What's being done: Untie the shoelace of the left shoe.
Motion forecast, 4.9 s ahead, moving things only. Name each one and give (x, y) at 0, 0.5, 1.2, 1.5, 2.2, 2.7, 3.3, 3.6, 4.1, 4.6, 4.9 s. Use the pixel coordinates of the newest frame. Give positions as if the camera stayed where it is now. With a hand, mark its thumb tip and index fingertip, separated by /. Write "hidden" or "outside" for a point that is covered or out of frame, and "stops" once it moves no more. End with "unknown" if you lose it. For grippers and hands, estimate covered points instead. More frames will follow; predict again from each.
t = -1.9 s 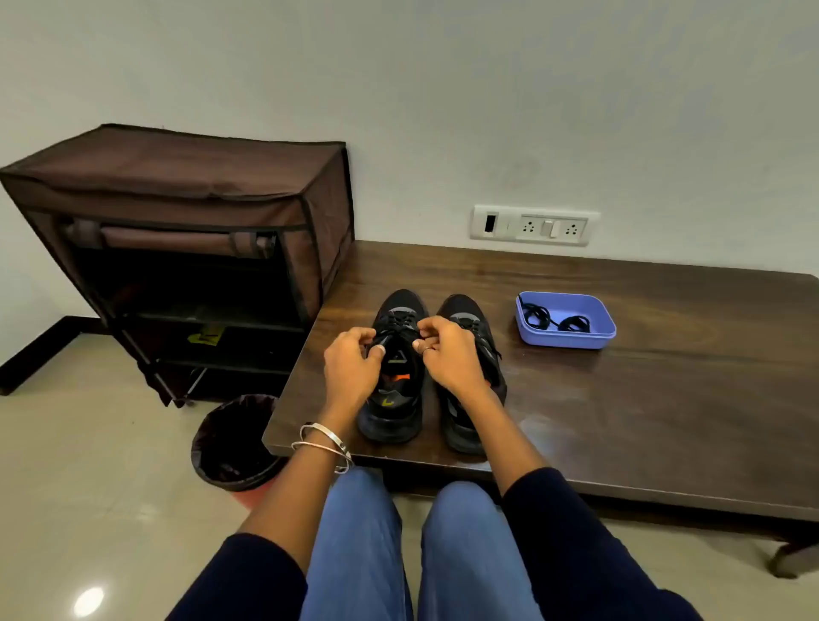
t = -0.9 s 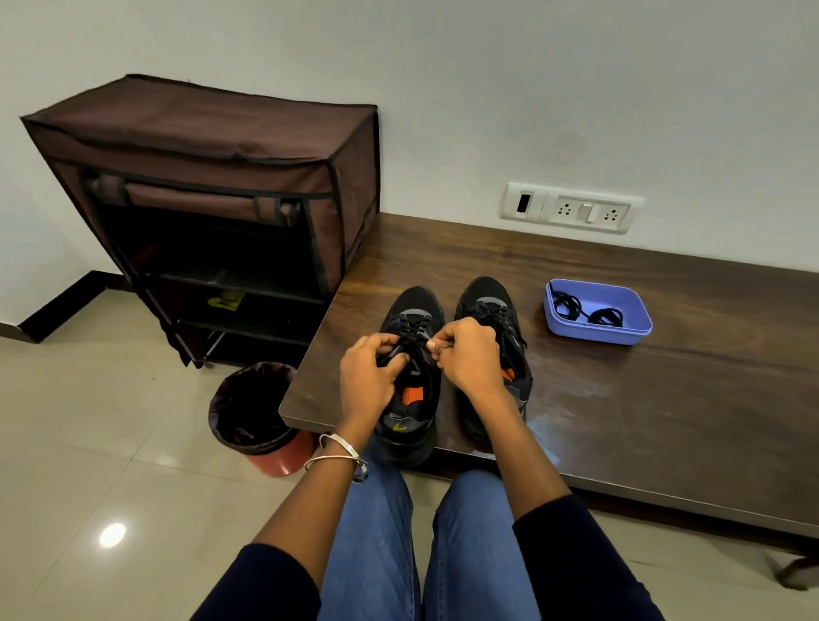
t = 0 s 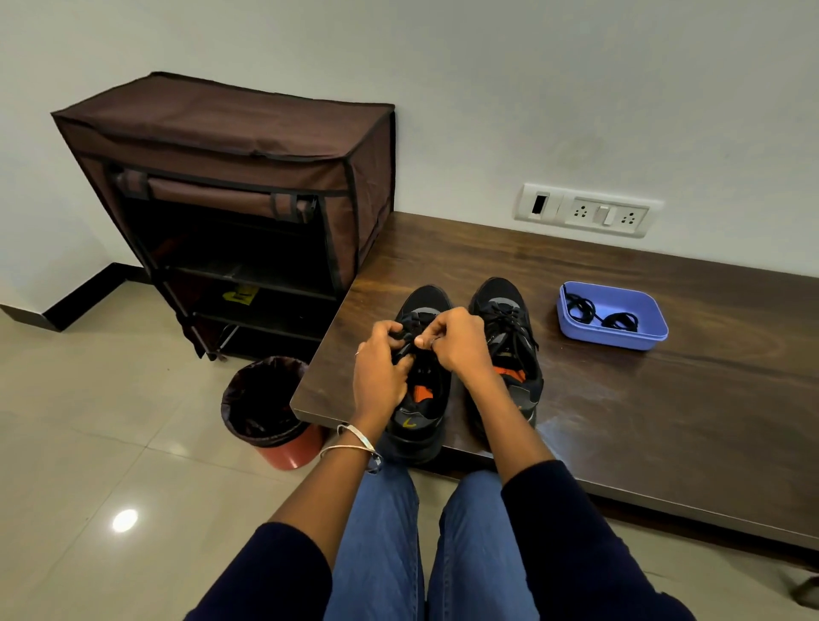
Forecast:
black shoelace: (416, 334) (441, 294) (425, 330) (421, 328) (419, 331) (395, 321) (422, 331) (419, 331) (416, 328) (417, 331) (416, 336)
left hand: (409, 358)/(401, 331) (408, 358)/(413, 333) (413, 327)/(419, 343) (411, 330)/(417, 329) (409, 316)/(415, 330) (379, 297)/(379, 270) (412, 338)/(410, 334) (407, 329)/(407, 327) (407, 319)/(409, 330) (398, 316)/(412, 326) (377, 298)/(386, 298)
right hand: (420, 336)/(426, 343) (495, 206)/(482, 213) (423, 355)/(429, 351) (422, 354)/(423, 345) (424, 352)/(424, 347) (424, 351)/(414, 351) (430, 344)/(419, 349) (422, 343)/(415, 341) (412, 339)/(417, 339) (431, 328)/(425, 335) (438, 334)/(433, 337)

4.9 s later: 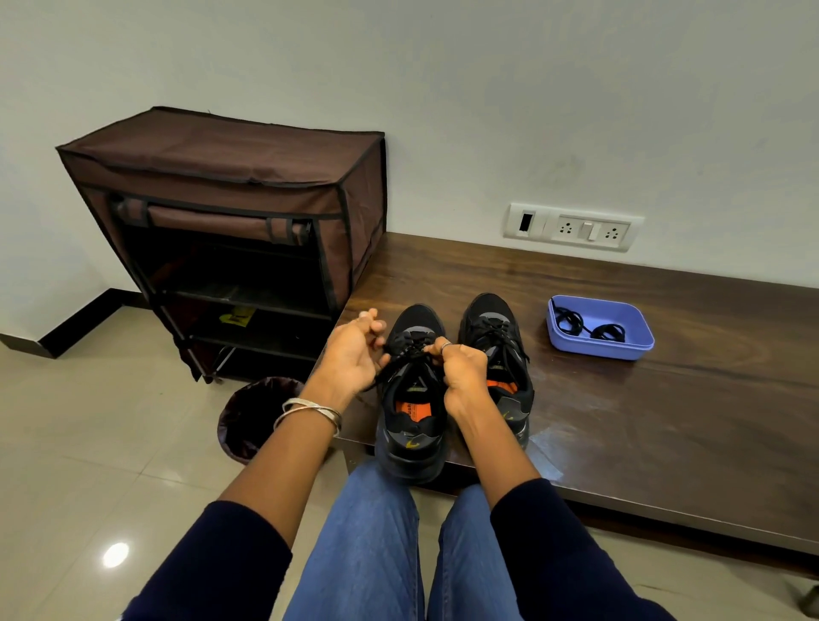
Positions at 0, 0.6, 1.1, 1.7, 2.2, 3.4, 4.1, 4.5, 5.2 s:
black shoelace: (409, 351) (435, 322) (411, 347) (410, 348) (381, 346) (419, 351) (418, 352) (406, 348) (419, 353)
left hand: (370, 315)/(379, 315) (400, 362)/(398, 364) (402, 346)/(402, 338) (393, 350)/(395, 342) (354, 300)/(341, 268) (412, 357)/(407, 353) (406, 375)/(415, 353) (375, 324)/(385, 327) (410, 365)/(404, 367)
right hand: (430, 348)/(426, 352) (452, 294)/(457, 259) (413, 366)/(412, 351) (414, 375)/(424, 353) (419, 377)/(428, 352) (425, 373)/(436, 370) (425, 382)/(437, 378) (434, 381)/(438, 380) (432, 382)/(437, 383)

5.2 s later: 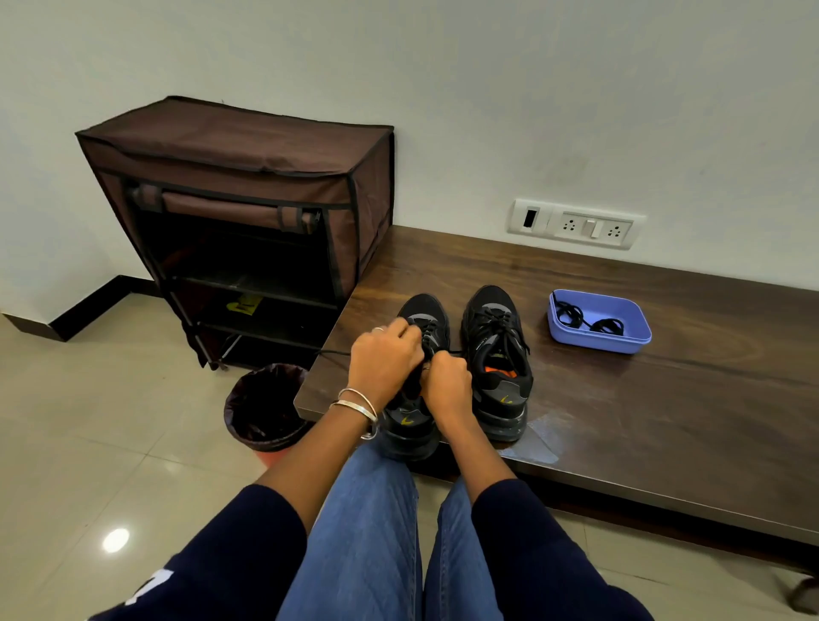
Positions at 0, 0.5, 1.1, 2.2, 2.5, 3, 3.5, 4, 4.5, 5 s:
black shoelace: (422, 338) (417, 337) (398, 340) (420, 342) (409, 341) (420, 337) stops
left hand: (414, 349)/(408, 350) (411, 343)/(414, 337) (360, 336)/(371, 336) (396, 359)/(390, 353) (394, 363)/(394, 353) (394, 362)/(394, 353) (393, 362)/(394, 352) (393, 363)/(393, 351) (393, 366)/(391, 344) (396, 366)/(388, 336)
right hand: (434, 366)/(439, 368) (433, 366)/(440, 367) (433, 364)/(444, 365) (449, 342)/(446, 339) (421, 349)/(418, 342) (459, 329)/(469, 313) (441, 326)/(438, 321) (420, 353)/(417, 346) (447, 341)/(456, 310) (434, 341)/(427, 348)

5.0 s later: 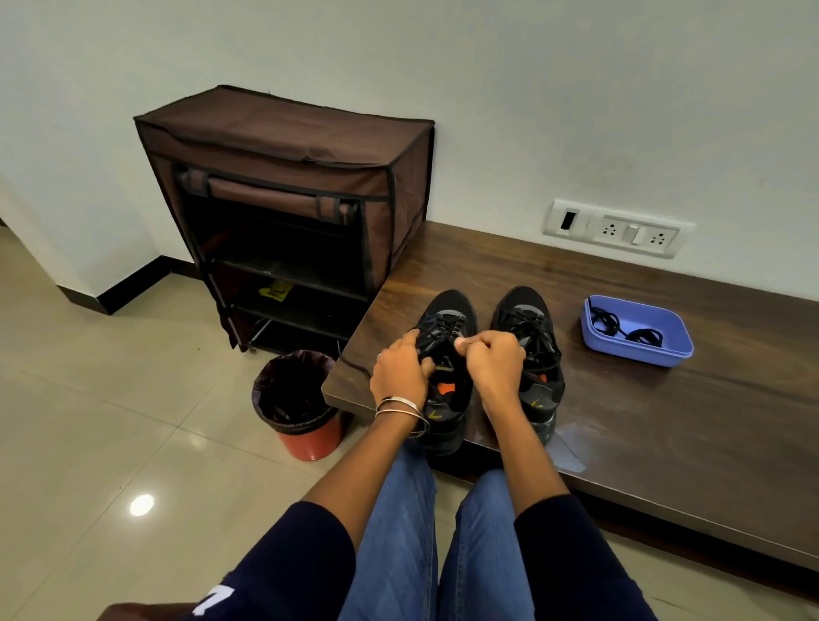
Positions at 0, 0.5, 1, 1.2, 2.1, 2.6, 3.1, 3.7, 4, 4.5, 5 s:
black shoelace: (447, 334) (450, 330) (446, 330) (446, 330) (439, 326) (436, 321) (454, 329) (449, 323) (456, 330) (441, 327) (451, 329)
left hand: (425, 360)/(418, 330) (424, 357)/(426, 341) (420, 350)/(416, 341) (429, 351)/(422, 321) (429, 309)/(430, 304) (414, 298)/(425, 301) (451, 339)/(450, 333) (443, 315)/(449, 318) (451, 339)/(450, 340) (453, 340)/(432, 324) (451, 333)/(450, 341)
right hand: (466, 337)/(458, 345) (469, 332)/(480, 320) (466, 344)/(472, 353) (468, 344)/(474, 352) (460, 356)/(469, 358) (462, 360)/(470, 358) stops

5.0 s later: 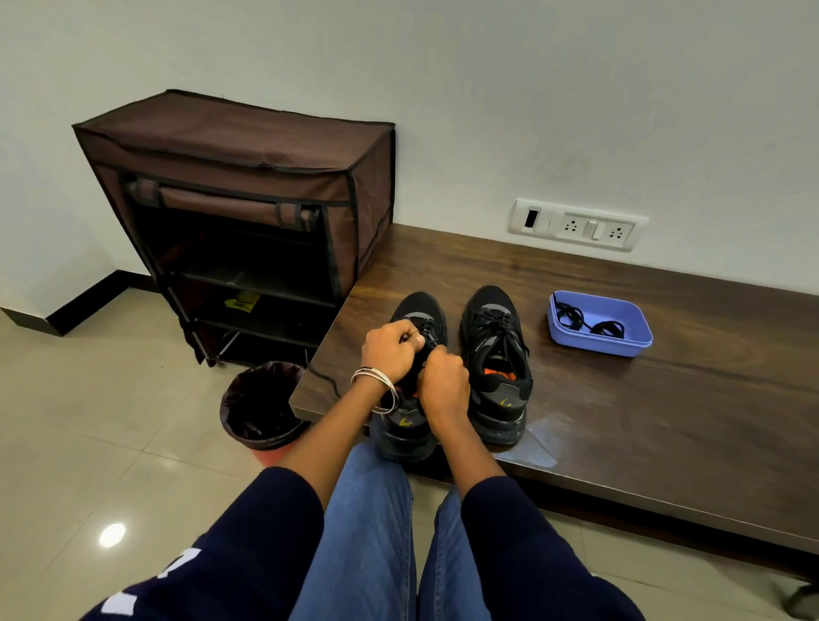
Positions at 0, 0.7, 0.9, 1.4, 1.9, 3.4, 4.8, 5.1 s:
black shoelace: (418, 333) (386, 343) (409, 336) (406, 339) (414, 332) (410, 335) (416, 334) (423, 335)
left hand: (419, 337)/(418, 345) (381, 337)/(365, 322) (409, 354)/(396, 347) (399, 350)/(392, 348) stops
right hand: (436, 362)/(439, 361) (437, 360)/(439, 346) (424, 362)/(423, 329) (419, 345)/(419, 340) (429, 315)/(434, 313) (430, 323)/(436, 299) (454, 320)/(451, 322) (447, 319)/(464, 319)

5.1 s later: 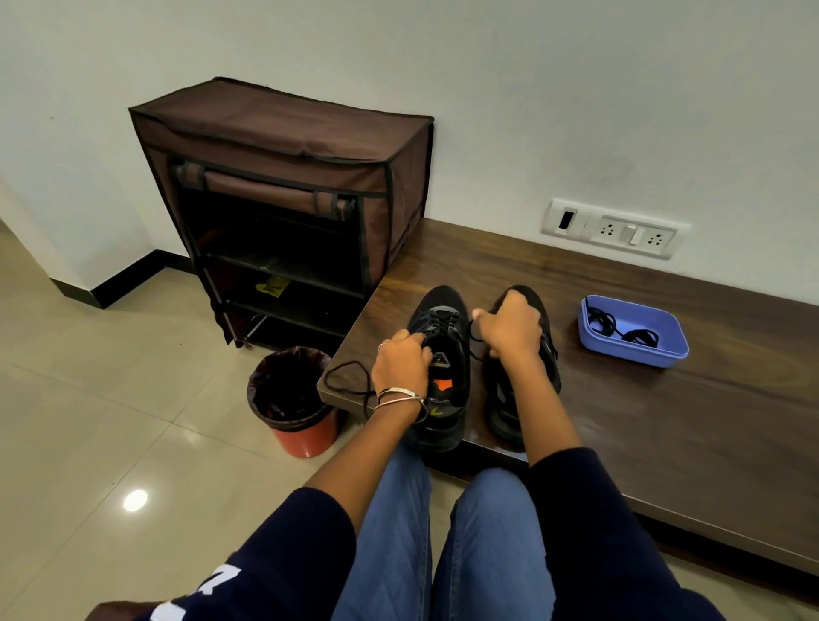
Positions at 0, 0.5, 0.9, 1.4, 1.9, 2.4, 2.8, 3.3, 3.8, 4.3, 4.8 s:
black shoelace: (452, 329) (444, 327) (447, 327) (427, 327) (442, 327) (413, 327) (446, 327) (416, 325) (453, 327) (441, 322) (452, 326)
left hand: (425, 344)/(421, 340) (449, 324)/(450, 318) (447, 331)/(446, 316) (412, 316)/(414, 320) (447, 322)/(441, 315) (402, 287)/(407, 299) (453, 327)/(446, 321) (415, 271)/(416, 277) (452, 330)/(451, 329) (434, 290)/(433, 301) (447, 322)/(441, 325)
right hand: (477, 315)/(494, 316) (452, 349)/(462, 346) (468, 344)/(468, 342) (460, 354)/(466, 358) (465, 358)/(465, 360) stops

